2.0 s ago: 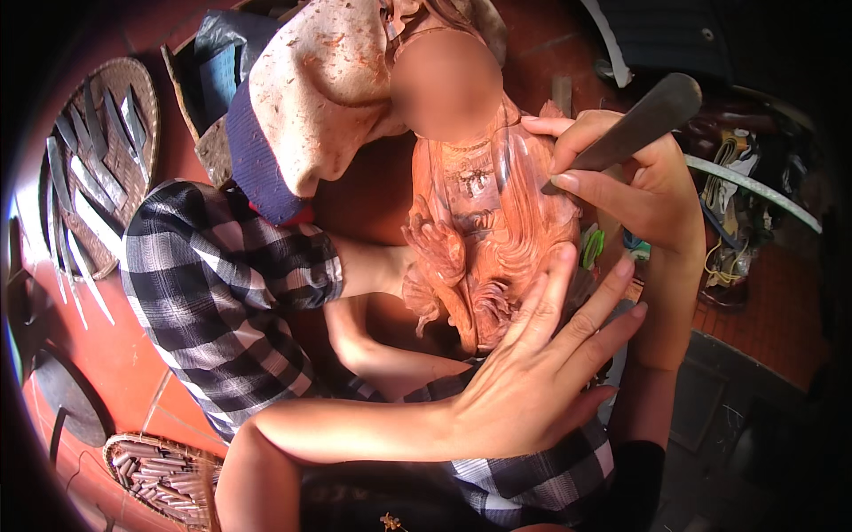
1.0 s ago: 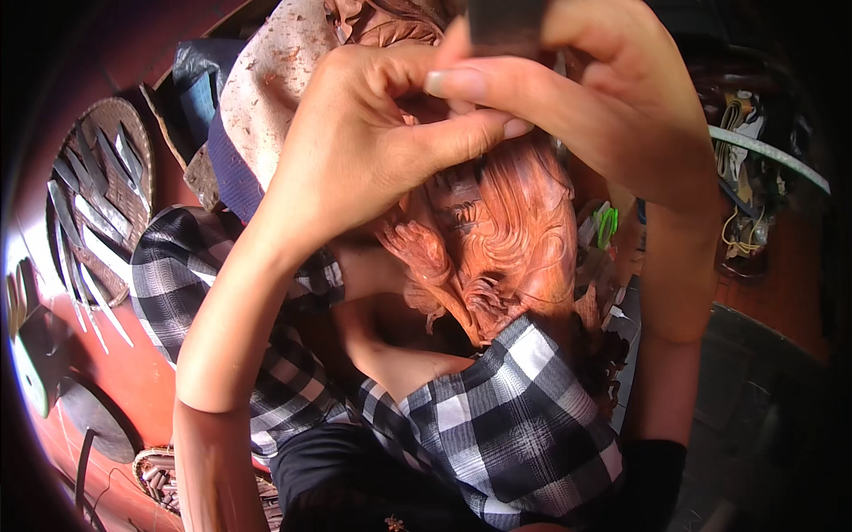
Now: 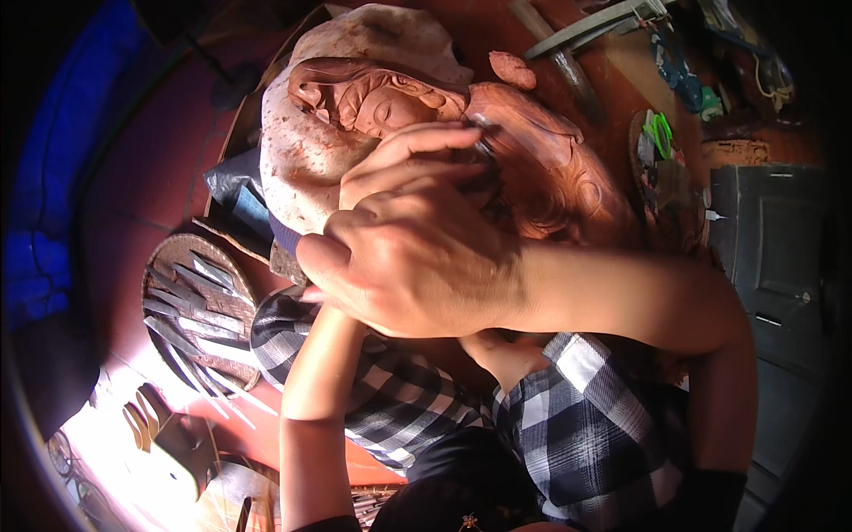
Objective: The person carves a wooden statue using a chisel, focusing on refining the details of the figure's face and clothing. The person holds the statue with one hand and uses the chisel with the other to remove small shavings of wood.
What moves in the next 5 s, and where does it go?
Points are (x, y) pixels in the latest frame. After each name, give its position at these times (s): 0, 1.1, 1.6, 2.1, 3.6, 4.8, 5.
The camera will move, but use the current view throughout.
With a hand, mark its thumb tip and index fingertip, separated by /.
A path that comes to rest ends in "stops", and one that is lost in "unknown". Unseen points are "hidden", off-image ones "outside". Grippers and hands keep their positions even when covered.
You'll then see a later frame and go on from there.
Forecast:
flat dark steel chisel: (482, 144) hidden (555, 23) (524, 54) (486, 42) (471, 43) (516, 57)
left hand: (453, 199)/(467, 166) (475, 163)/(463, 152) (667, 310)/(650, 243) (698, 237)/(633, 96) (724, 251)/(567, 85) (723, 225)/(550, 65) (718, 232)/(562, 71)
right hand: (334, 271)/(354, 252) (330, 238)/(325, 172) (517, 95)/(501, 102) (520, 120)/(509, 111) (496, 112)/(496, 102) (486, 113)/(486, 110) (495, 104)/(491, 100)

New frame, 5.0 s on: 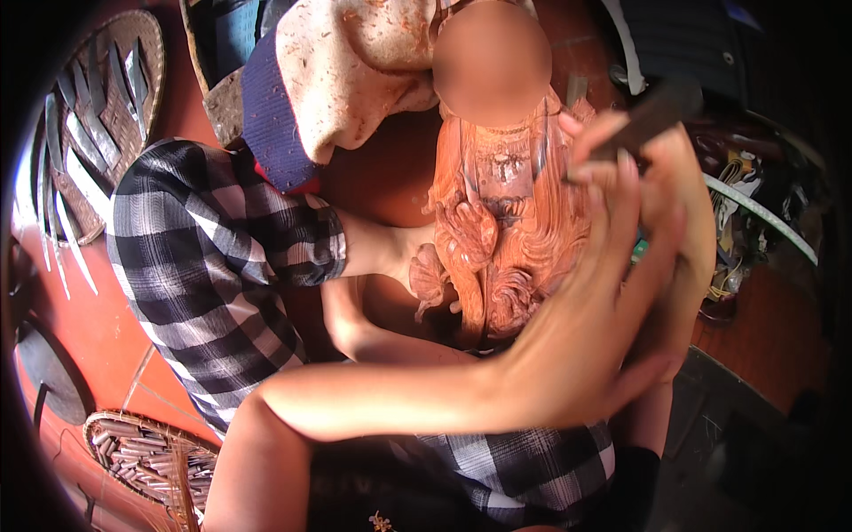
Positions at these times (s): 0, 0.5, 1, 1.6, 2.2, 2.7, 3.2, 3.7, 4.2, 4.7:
flat dark steel chisel: (636, 129) (638, 143) (639, 153) (634, 120) (619, 86) (604, 96) (615, 120) (624, 121) (628, 103) (630, 86)
left hand: (671, 341)/(673, 174) (648, 332)/(673, 187) (636, 339)/(673, 209) (644, 339)/(687, 206) (651, 322)/(691, 193) (654, 317)/(690, 178) (650, 316)/(685, 169) (647, 318)/(685, 170) (646, 319)/(686, 174) (648, 317)/(685, 165)
right hand: (582, 136)/(585, 132) (580, 168)/(580, 151) (581, 177)/(582, 159) (573, 164)/(573, 151) (575, 160)/(573, 150) (574, 142)/(580, 127) (573, 146)/(595, 132) (572, 145)/(592, 141) (567, 135)/(587, 129) (570, 126)/(585, 121)

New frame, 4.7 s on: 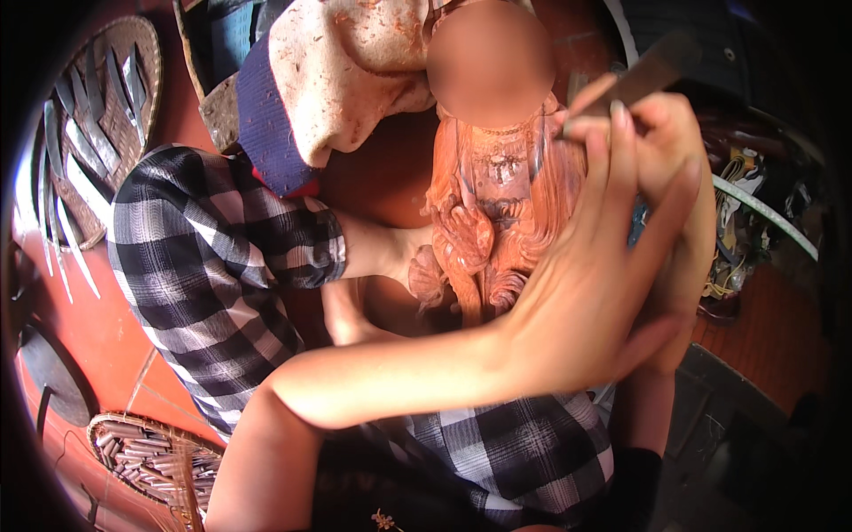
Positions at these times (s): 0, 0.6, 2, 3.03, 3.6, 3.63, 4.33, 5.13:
flat dark steel chisel: (628, 88) (627, 119) (621, 88) (623, 128) (619, 86) (618, 79) (677, 188) (632, 223)
left hand: (647, 323)/(685, 169) (643, 344)/(688, 189) (650, 332)/(684, 169) (627, 347)/(683, 205) (629, 315)/(663, 151) (629, 308)/(659, 144) (623, 403)/(690, 305) (617, 364)/(672, 270)
right hand: (568, 130)/(584, 124) (575, 145)/(583, 134) (579, 131)/(575, 122) (580, 153)/(574, 135) (573, 126)/(570, 123) (573, 120)/(567, 116) (612, 189)/(614, 172) (574, 222)/(569, 219)

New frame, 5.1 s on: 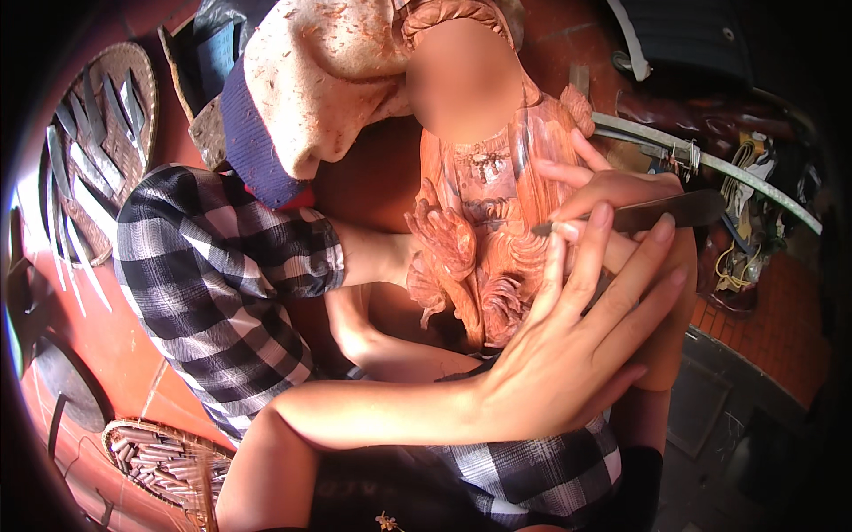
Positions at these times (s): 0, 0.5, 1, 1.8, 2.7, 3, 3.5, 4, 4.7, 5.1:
flat dark steel chisel: (631, 217) (625, 215) (625, 226) (628, 197) (616, 206) (623, 182) (617, 183) (621, 191) (623, 181) (619, 172)
left hand: (621, 369)/(676, 266) (613, 365)/(662, 250) (608, 373)/(655, 247) (622, 357)/(663, 222) (617, 374)/(669, 265) (625, 363)/(669, 244) unknown
right hand: (567, 219)/(563, 217) (566, 223)/(560, 221) (558, 227)/(561, 220) (570, 206)/(568, 197) (560, 220)/(560, 220) (567, 204)/(559, 192) (560, 210)/(560, 201) (566, 219)/(561, 209) (563, 197)/(561, 189) (564, 210)/(558, 193)

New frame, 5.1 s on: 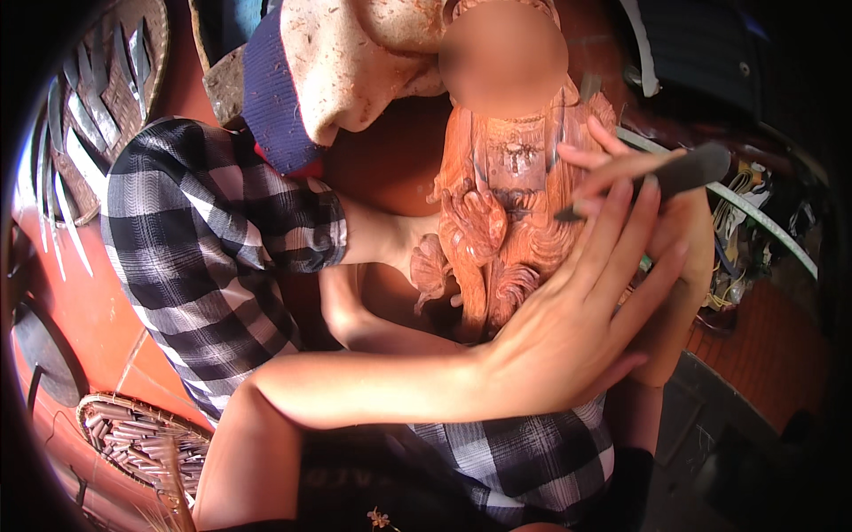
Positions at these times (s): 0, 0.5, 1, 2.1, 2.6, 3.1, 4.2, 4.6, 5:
flat dark steel chisel: (644, 185) (648, 194) (649, 187) (648, 218) (646, 193) (647, 173) (647, 160) (641, 202) (651, 169)
right hand: (588, 213)/(585, 196) (586, 210)/(588, 201) (596, 197)/(593, 190) (589, 222)/(593, 213) (592, 206)/(585, 195) (589, 201)/(582, 189) (592, 199)/(582, 188) (587, 216)/(579, 205) (592, 201)/(588, 188)

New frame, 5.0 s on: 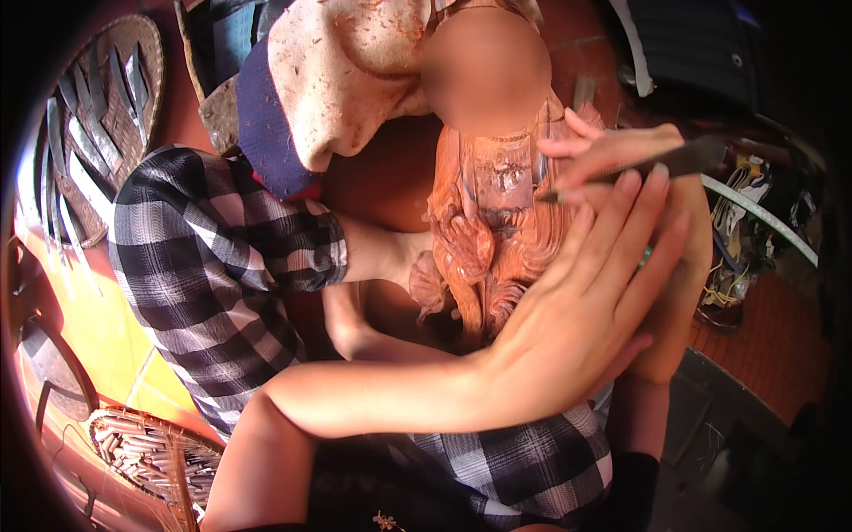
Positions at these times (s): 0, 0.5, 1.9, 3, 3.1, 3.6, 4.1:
flat dark steel chisel: (632, 173) (626, 162) (628, 198) (622, 185) (617, 145) (621, 154) (674, 205)
left hand: (623, 350)/(674, 225) (627, 326)/(673, 201) (639, 343)/(673, 225) (629, 338)/(656, 209) (636, 305)/(657, 173) (639, 324)/(662, 187) (632, 387)/(691, 284)
right hand: (574, 210)/(570, 197) (570, 202)/(565, 188) (577, 219)/(570, 201) (571, 205)/(561, 185) (570, 198)/(560, 178) (588, 172)/(558, 179) (620, 211)/(616, 186)

